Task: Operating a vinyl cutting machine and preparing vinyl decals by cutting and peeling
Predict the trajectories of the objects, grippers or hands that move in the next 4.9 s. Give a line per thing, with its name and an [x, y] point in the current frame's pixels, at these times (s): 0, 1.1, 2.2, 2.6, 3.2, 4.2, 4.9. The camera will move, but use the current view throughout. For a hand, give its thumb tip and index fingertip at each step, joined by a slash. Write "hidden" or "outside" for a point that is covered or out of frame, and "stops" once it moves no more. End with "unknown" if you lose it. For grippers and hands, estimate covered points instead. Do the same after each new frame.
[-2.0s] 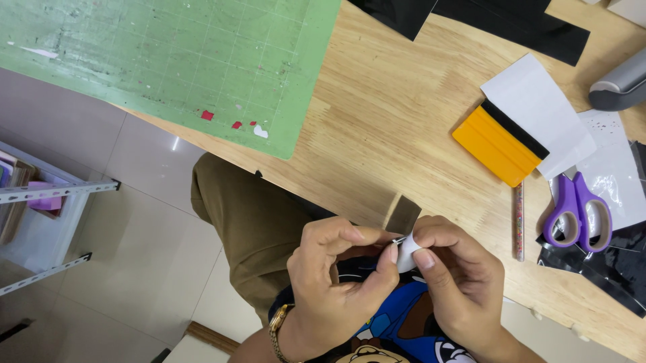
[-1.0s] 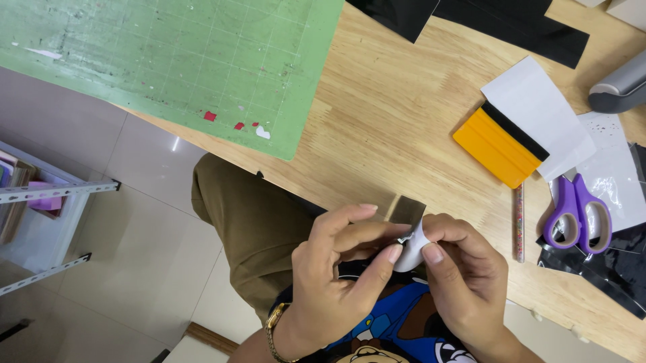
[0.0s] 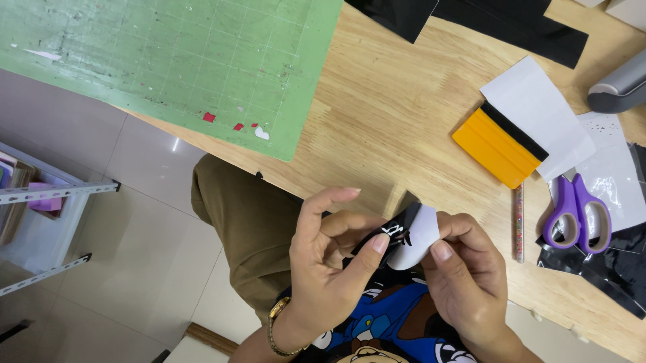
black vinyl decal piece with white backing: [405, 232] [404, 218] [402, 234] [403, 233] [413, 224] [416, 235] [414, 235]
left hand: [386, 241]/[357, 197] [396, 241]/[377, 215] [391, 240]/[366, 196] [393, 241]/[369, 194] [428, 308]/[396, 213] [393, 246]/[396, 248] [388, 237]/[381, 250]
right hand: [441, 248]/[428, 244] [426, 246]/[440, 234] [429, 245]/[439, 229] [432, 241]/[439, 230] [430, 242]/[424, 225] [443, 245]/[440, 245] [444, 237]/[442, 238]

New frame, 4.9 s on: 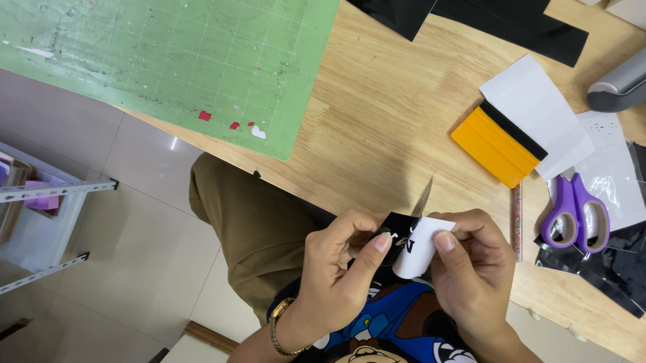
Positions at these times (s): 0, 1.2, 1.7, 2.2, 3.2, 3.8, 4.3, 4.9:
black vinyl decal piece with white backing: [413, 234] [413, 224] [413, 222] [415, 213] [417, 224] [384, 203] [382, 194] [380, 200]
yellow squeegee with black felt edge: [499, 143] [499, 143] [499, 143] [499, 143] [499, 143] [499, 143] [499, 143] [440, 198]
left hand: [387, 236]/[380, 249] [385, 232]/[385, 235] [392, 243]/[396, 223] [406, 251]/[417, 233] [412, 303]/[417, 238] [353, 187]/[349, 172] [386, 223]/[388, 210] [416, 255]/[416, 217]
right hand: [443, 236]/[442, 236] [442, 226]/[435, 215] [441, 223]/[449, 219] [425, 248]/[438, 230] [450, 238]/[457, 231] [467, 204]/[478, 195] [501, 161]/[535, 126] [427, 205]/[445, 161]

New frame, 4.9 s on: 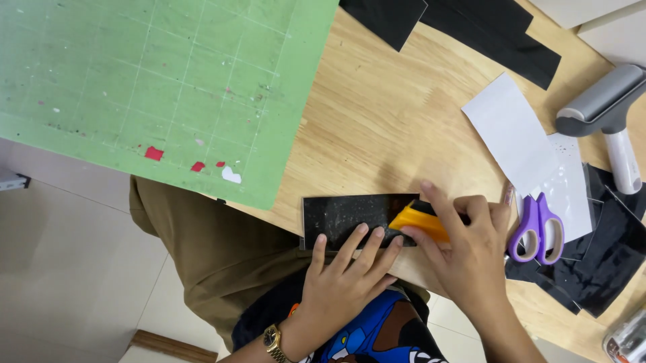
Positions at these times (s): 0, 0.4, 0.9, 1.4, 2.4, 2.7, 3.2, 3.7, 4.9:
black vinyl decal piece with white backing: [361, 220] [360, 219] [361, 219] [361, 218] [374, 200] [372, 200] [366, 200] [368, 203] [381, 214]
yellow squeegee with black felt edge: [424, 221] [419, 213] [415, 226] [424, 228] [387, 212] [382, 221] [370, 212] [369, 220] [414, 201]
left hand: [399, 278]/[400, 241] [401, 276]/[398, 239] [400, 277]/[395, 238] [398, 280]/[393, 238] [372, 273]/[359, 232] [347, 260]/[359, 233] [345, 254]/[355, 235] [348, 259]/[356, 245] [367, 261]/[364, 241]
right hand: [410, 226]/[430, 183] [415, 211]/[416, 187] [405, 225]/[412, 198] [414, 222]/[425, 202] [371, 209]/[385, 187] [364, 214]/[380, 194] [359, 207]/[368, 193] [360, 215]/[371, 201] [399, 200]/[416, 189]

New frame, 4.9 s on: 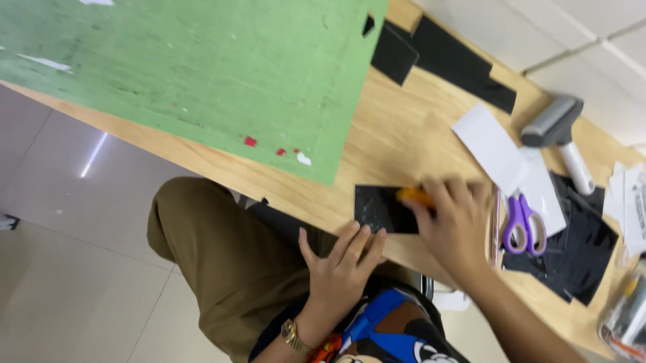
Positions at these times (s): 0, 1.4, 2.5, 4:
black vinyl decal piece with white backing: [394, 210] [479, 241] [447, 252] [429, 244]
yellow squeegee with black felt edge: [420, 198] [471, 153] stops
left hand: [384, 254]/[383, 234] [438, 280]/[435, 271] [452, 280]/[440, 283] [389, 245]/[388, 247]
right hand: [407, 199]/[420, 187] [461, 283]/[493, 187] [416, 298]/[436, 196] [470, 252]/[463, 258]

